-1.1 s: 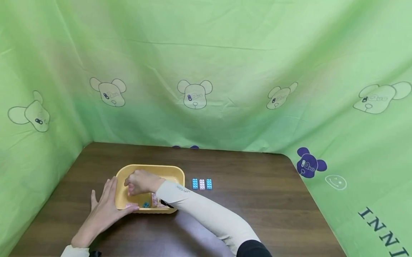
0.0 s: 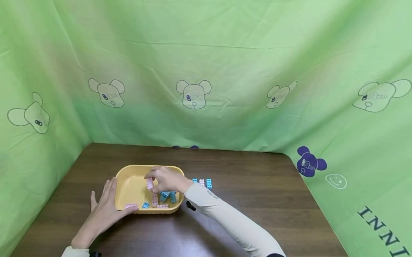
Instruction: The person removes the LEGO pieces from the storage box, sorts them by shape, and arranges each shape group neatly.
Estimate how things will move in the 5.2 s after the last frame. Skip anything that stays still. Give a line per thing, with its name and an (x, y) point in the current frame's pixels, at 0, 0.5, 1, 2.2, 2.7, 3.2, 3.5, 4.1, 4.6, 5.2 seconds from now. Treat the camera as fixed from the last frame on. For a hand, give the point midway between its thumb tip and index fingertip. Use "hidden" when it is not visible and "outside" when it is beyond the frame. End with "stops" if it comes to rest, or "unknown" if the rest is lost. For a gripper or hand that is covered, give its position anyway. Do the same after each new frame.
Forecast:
pink 2x4 LEGO brick: (150, 183) (159, 182) (174, 181) (214, 182) stops
right hand: (160, 185) (168, 183) (184, 182) (225, 183) (227, 184) (226, 183) (225, 178) (203, 173) (180, 186) (176, 190)

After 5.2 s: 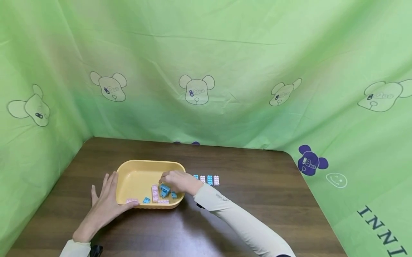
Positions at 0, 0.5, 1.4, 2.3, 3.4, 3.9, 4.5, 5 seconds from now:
blue 2x4 LEGO brick: (165, 188) (164, 189) (163, 190) (174, 178) (199, 173) (213, 175) (221, 175) (224, 180)
right hand: (176, 186) (176, 187) (173, 191) (183, 181) (208, 174) (221, 175) (229, 176) (232, 179)

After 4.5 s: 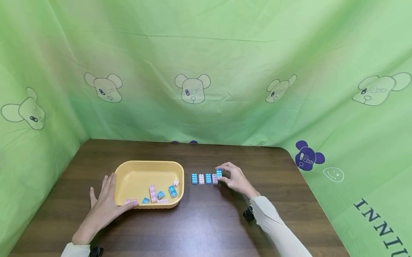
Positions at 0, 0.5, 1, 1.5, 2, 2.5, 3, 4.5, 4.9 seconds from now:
right hand: (227, 173) (231, 177) (230, 178) (231, 178) (231, 175) (212, 164) (174, 177) (163, 195) (170, 193)

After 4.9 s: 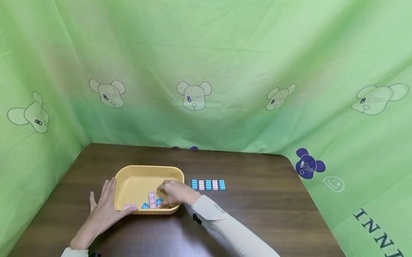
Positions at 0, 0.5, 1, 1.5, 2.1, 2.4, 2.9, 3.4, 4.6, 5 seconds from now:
pink 2x4 LEGO brick: (162, 206) (162, 206) (161, 206) (160, 203) (160, 203) (159, 200) (161, 192) (164, 191) (200, 179) (217, 179)
right hand: (169, 198) (170, 200) (169, 201) (169, 202) (170, 203) (168, 201) (171, 192) (173, 191) (209, 180) (226, 179)

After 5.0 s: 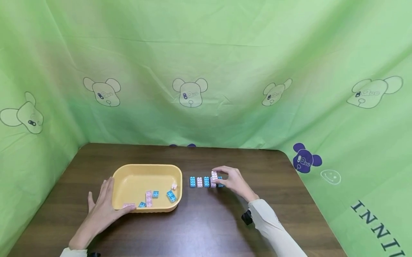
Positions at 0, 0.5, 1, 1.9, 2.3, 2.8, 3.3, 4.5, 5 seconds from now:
pink 2x4 LEGO brick: (214, 176) (228, 179) stops
blue 2x4 LEGO brick: (171, 196) (171, 196) (171, 196) (171, 196) (171, 196) (171, 196) (171, 196) (167, 192) (173, 185)
right hand: (223, 176) (237, 179) (237, 179) (224, 171) (204, 171) (189, 177) (176, 190) (177, 195) (179, 188)

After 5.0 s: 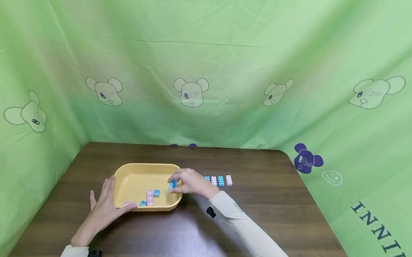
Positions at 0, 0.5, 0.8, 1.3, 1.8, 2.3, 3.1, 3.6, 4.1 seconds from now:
blue 2x4 LEGO brick: (174, 184) (185, 180) (194, 179) (208, 180) (226, 178) (235, 179) stops
right hand: (180, 187) (194, 181) (204, 181) (219, 182) (234, 178) (244, 179) (245, 181) (246, 180) (243, 171)

